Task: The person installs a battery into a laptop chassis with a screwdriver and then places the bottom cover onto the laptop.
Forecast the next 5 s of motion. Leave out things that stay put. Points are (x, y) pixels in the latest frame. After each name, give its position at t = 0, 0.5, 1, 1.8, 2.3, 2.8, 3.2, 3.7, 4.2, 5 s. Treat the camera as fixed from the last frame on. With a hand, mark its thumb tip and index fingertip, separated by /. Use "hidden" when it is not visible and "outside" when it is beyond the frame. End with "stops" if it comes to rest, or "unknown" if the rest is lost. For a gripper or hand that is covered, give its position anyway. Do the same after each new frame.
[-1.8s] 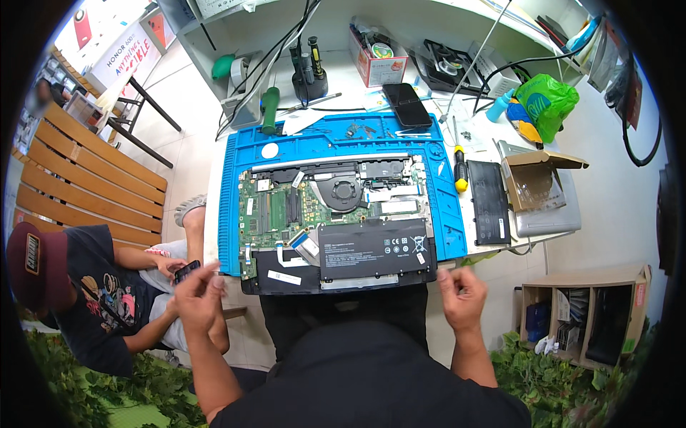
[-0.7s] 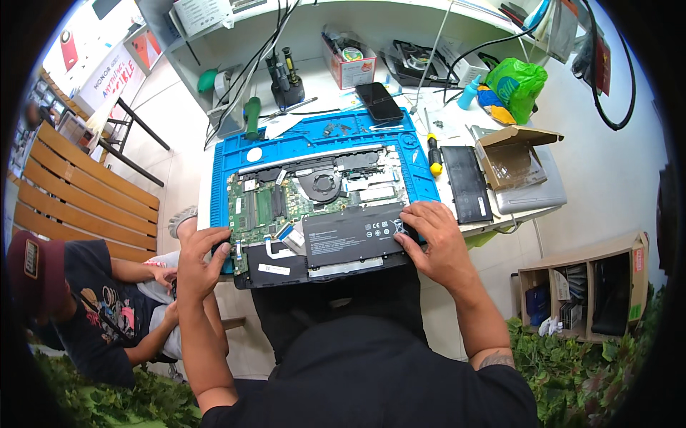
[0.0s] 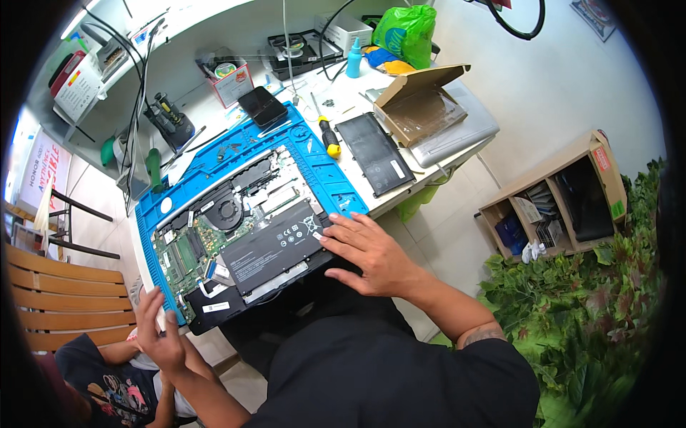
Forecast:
open brown cardboard box: (419, 106) (419, 106) (419, 106) (419, 106) (419, 106) (426, 105) (418, 89) (404, 79) (368, 75) (349, 78)
silver laptop bottom cover: (456, 126) (456, 126) (456, 126) (456, 126) (456, 126) (456, 126) (456, 126) (456, 126) (440, 118) (433, 120)
left hand: (175, 312)/(162, 295) (323, 307)/(284, 244) (336, 310)/(287, 249) (327, 305)/(281, 235) (366, 211)/(340, 151) (400, 107)/(382, 92) (383, 78)/(368, 80) (359, 58)/(359, 64) (318, 62)/(315, 72) (293, 75)/(287, 81)
right hand: (333, 269)/(326, 238) (323, 259)/(318, 239) (338, 260)/(329, 243) (349, 260)/(347, 239) (457, 157)/(457, 153) (446, 151)/(447, 148) (445, 145)/(449, 144) (476, 129)/(479, 138) (476, 117)/(485, 127) (475, 108)/(486, 119)

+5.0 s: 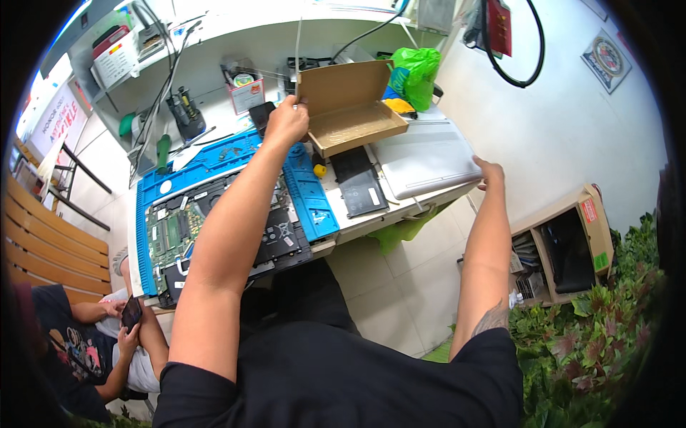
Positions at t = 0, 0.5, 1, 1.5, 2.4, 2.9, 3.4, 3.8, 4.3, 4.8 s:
open brown cardboard box: (348, 106) (359, 103) (361, 99) (388, 127) (386, 139) stops
silver laptop bottom cover: (424, 157) (439, 161) (463, 165) (504, 173) (447, 193) (230, 232) (212, 232) (213, 235) (183, 143) (151, 98)
left hand: (301, 96)/(295, 100) (310, 96)/(306, 102) (319, 91)/(315, 97) (350, 118)/(347, 113) (216, 169)/(228, 156) (177, 279)/(176, 250) (150, 281)/(135, 249) (148, 288)/(135, 251) (90, 214)/(88, 177) (49, 200)/(44, 159)
right hand: (472, 153)/(482, 164) (478, 164)/(480, 171) (516, 190)/(511, 189) (550, 221)/(543, 215) (535, 247)/(525, 234) (374, 233)/(367, 232) (337, 215)/(330, 206) (326, 217)/(323, 192) (329, 90)/(322, 68) (314, 33)/(310, 0)

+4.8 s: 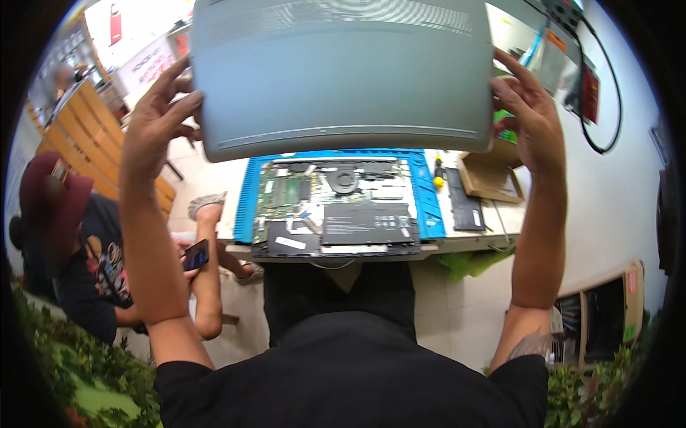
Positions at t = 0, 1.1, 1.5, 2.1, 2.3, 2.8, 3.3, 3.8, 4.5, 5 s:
silver laptop bottom cover: (342, 64) (334, 65) (334, 67) (333, 146) (342, 237) (337, 234) (334, 211) stops
left hand: (197, 93)/(197, 59) (203, 81)/(194, 48) (204, 79)/(197, 45) (216, 142)/(211, 121) (250, 240)/(241, 215) (251, 226)/(248, 212) (261, 196)/(256, 183) (258, 202)/(255, 184) stops
right hand: (500, 82)/(492, 54) (491, 82)/(487, 52) (487, 83)/(486, 52) (468, 136)/(465, 135) (437, 229)/(439, 230) (435, 228)/(431, 230) (423, 197)/(424, 190) (416, 205)/(417, 195) (413, 197)/(418, 188) (412, 203)/(416, 194)

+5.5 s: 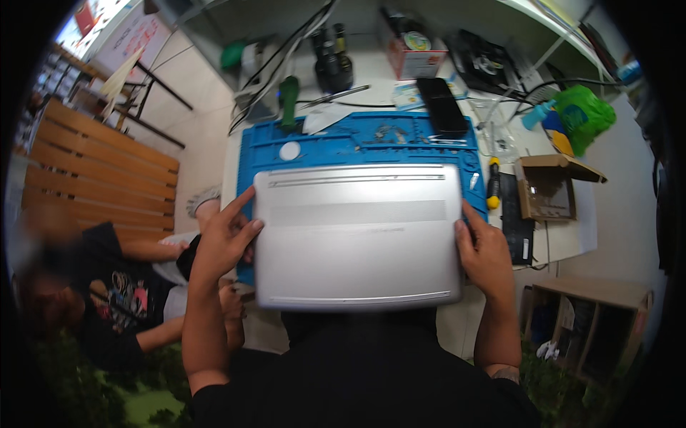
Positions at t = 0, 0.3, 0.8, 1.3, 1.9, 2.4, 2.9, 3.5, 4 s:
silver laptop bottom cover: (358, 236) (354, 236) (355, 233) (360, 233) (365, 231) (351, 142) (351, 152) (355, 160) (359, 149)
left hand: (260, 224)/(255, 191) (263, 221)/(256, 189) (263, 222)/(260, 196) (268, 203)/(261, 192) (256, 187)/(251, 172) (248, 141)/(240, 160) (246, 152)/(241, 170) (239, 135)/(241, 149) (226, 115)/(231, 130)
right hand: (461, 223)/(464, 202) (462, 219)/(465, 201) (465, 212)/(467, 198) (457, 186)/(461, 187) (456, 171)/(460, 164) (464, 147)/(461, 147) (466, 162)/(459, 157) (463, 130)/(459, 139) (468, 106)/(468, 119)

